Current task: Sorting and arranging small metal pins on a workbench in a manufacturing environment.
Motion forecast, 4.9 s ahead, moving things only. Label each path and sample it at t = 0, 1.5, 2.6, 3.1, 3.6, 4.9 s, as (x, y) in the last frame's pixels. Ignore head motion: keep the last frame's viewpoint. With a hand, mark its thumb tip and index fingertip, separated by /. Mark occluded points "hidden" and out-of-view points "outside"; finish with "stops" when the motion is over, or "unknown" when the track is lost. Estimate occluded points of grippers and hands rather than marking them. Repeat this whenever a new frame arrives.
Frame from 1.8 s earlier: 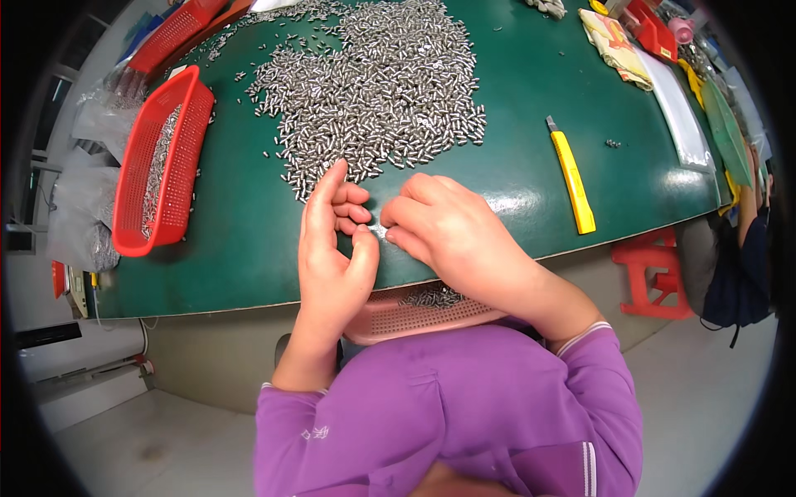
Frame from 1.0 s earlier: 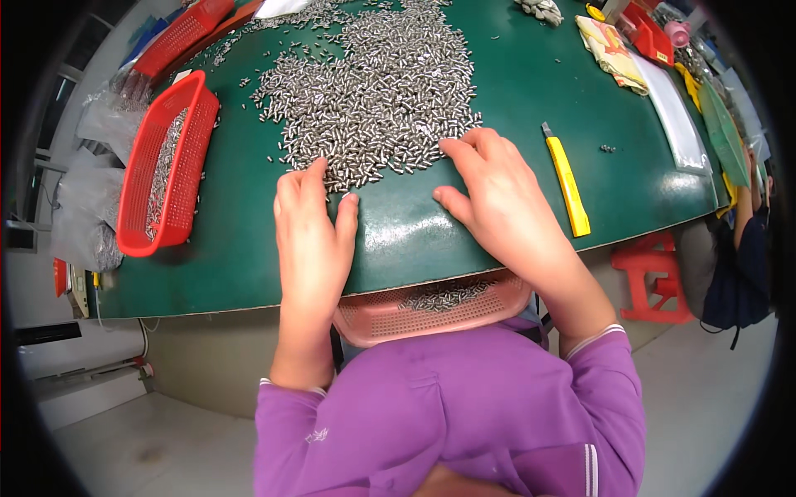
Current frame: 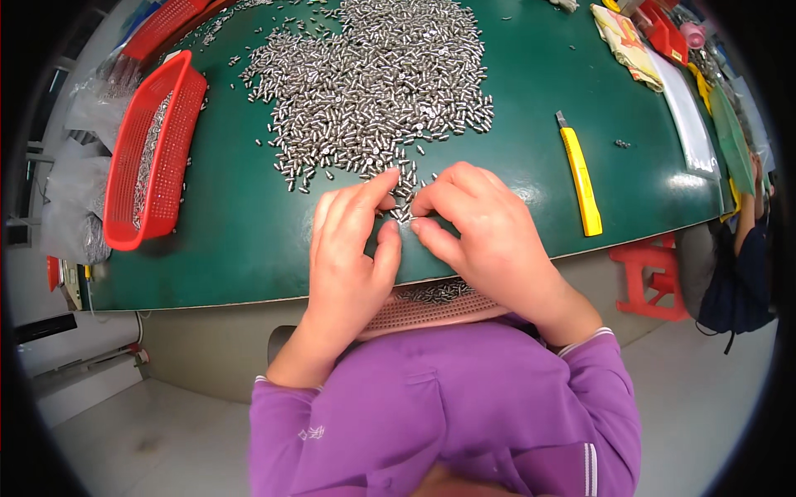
left hand: (384, 226)/(393, 172) (379, 224)/(381, 161) (382, 231)/(375, 160) (386, 228)/(380, 161) (382, 227)/(377, 167) (374, 235)/(367, 162)
right hand: (422, 226)/(425, 210) (411, 227)/(421, 207) (413, 229)/(413, 216) (416, 226)/(408, 208) (409, 225)/(412, 217) (415, 236)/(415, 218)

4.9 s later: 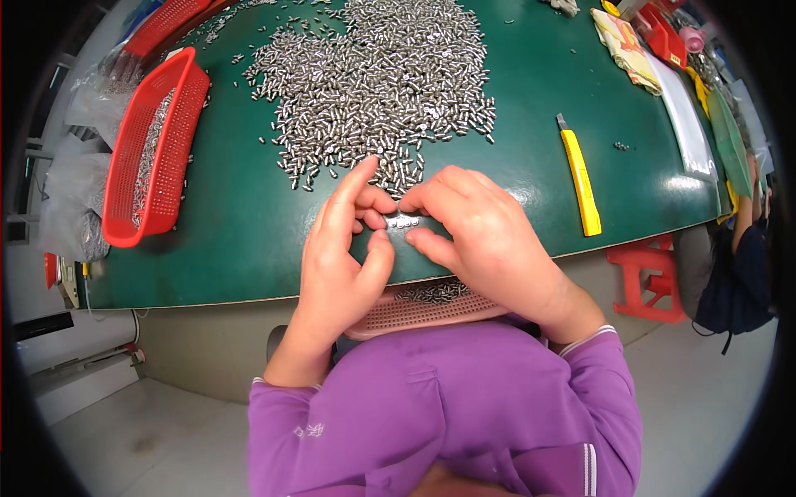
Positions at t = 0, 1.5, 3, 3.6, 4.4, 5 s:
small bunch of metal pins: hidden (412, 208) (409, 214) (407, 217) (400, 217) (394, 220)
left hand: (378, 234)/(373, 160) (401, 219)/(402, 156) (398, 224)/(398, 158) (395, 228)/(394, 157) (387, 230)/(376, 156) (375, 222)/(366, 147)
right hand: (420, 234)/(420, 216) (434, 211)/(434, 199) (434, 221)/(436, 207) (427, 226)/(429, 206) (417, 228)/(418, 211) (413, 229)/(416, 216)

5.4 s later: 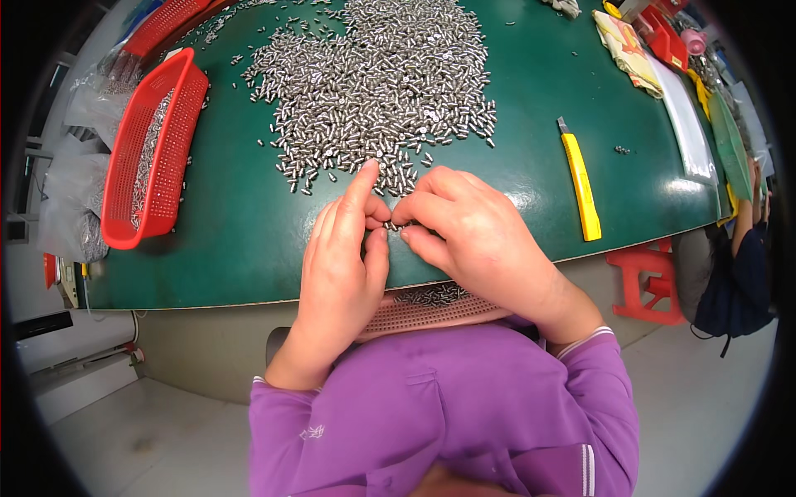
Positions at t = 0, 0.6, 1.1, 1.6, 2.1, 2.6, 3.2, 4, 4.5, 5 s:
left hand: (376, 231)/(373, 159) (385, 234)/(386, 166) (380, 230)/(384, 164) (378, 236)/(375, 162) (382, 230)/(376, 164) (387, 228)/(379, 167) (385, 232)/(392, 171) (382, 230)/(387, 170) (380, 230)/(377, 155) (380, 228)/(369, 149)
right hand: (414, 236)/(407, 219) (420, 231)/(420, 216) (420, 228)/(419, 213) (422, 224)/(416, 208) (422, 218)/(416, 205) (413, 229)/(415, 217) stops

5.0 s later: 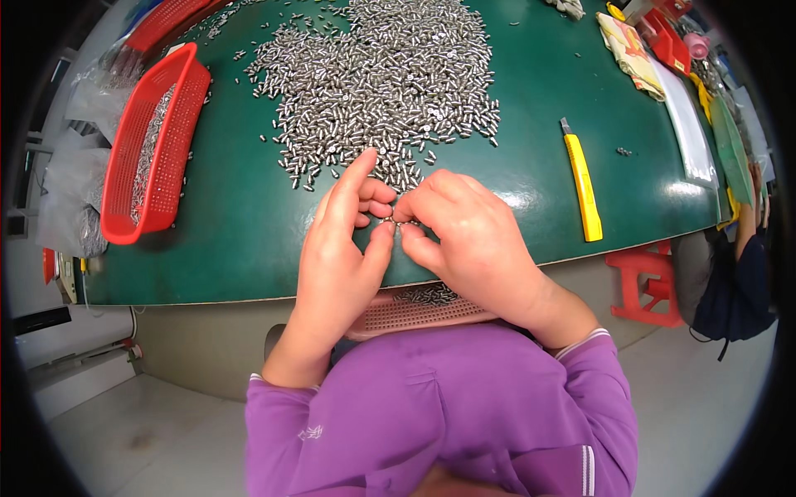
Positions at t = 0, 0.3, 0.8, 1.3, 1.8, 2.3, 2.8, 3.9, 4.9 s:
left hand: (380, 225)/(371, 146) (385, 224)/(379, 147) (382, 227)/(380, 152) (378, 219)/(374, 153) (380, 219)/(380, 157) (378, 215)/(379, 157) (374, 213)/(375, 152) (397, 218)/(399, 157) (391, 217)/(396, 155)
right hand: (411, 229)/(410, 216) (413, 229)/(413, 215) (415, 232)/(417, 218) (419, 231)/(423, 218) (418, 228)/(415, 215) (416, 236)/(411, 215) (434, 277)/(428, 255) (435, 208)/(427, 198) (436, 218)/(433, 209)

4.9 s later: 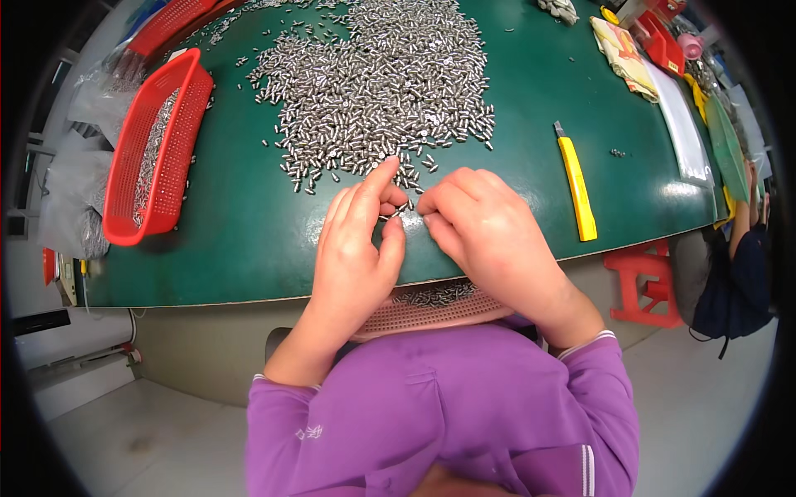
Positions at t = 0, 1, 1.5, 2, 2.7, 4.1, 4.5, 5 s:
small bunch of metal pins: (403, 210) (395, 219) (396, 218) (398, 220) (395, 219) (394, 222) stops
left hand: (389, 221)/(394, 160) (385, 226)/(373, 152) (383, 228)/(381, 152) (377, 228)/(381, 155) (376, 228)/(374, 161) (389, 232)/(387, 171) (389, 239)/(392, 175) (375, 237)/(370, 156)
right hand: (432, 221)/(430, 212) (416, 225)/(413, 214) (417, 221)/(412, 208) (414, 227)/(410, 210) (415, 227)/(404, 210) (418, 230)/(414, 212) (416, 236)/(421, 220) (415, 237)/(418, 215)

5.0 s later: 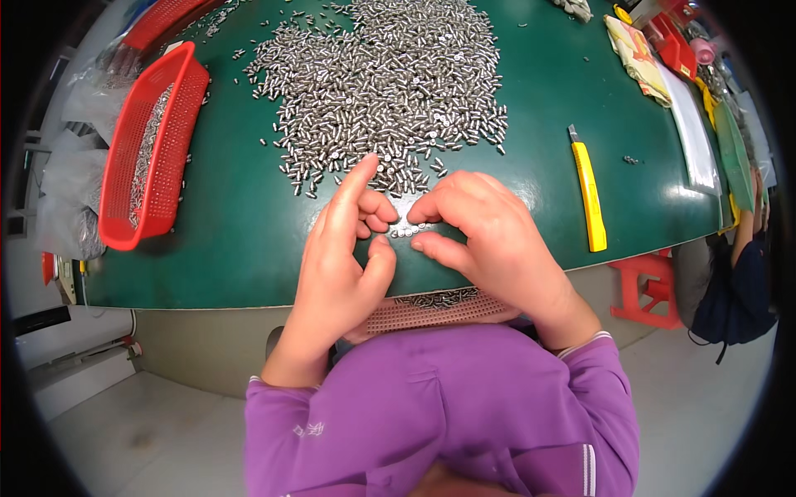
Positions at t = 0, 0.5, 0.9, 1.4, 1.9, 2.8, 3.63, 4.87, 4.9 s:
left hand: (382, 240)/(378, 156) (383, 242)/(395, 170) (369, 239)/(382, 164) (367, 234)/(378, 163) (368, 234)/(380, 162) (375, 219)/(363, 152) (397, 220)/(400, 151) (395, 220)/(386, 155) (394, 221)/(386, 155)
right hand: (423, 241)/(427, 220) (423, 239)/(429, 219) (423, 240)/(425, 215) (437, 236)/(432, 216) (433, 236)/(429, 215) (443, 295)/(435, 274) (446, 217)/(434, 201) (429, 228)/(424, 211) (429, 228)/(424, 211)

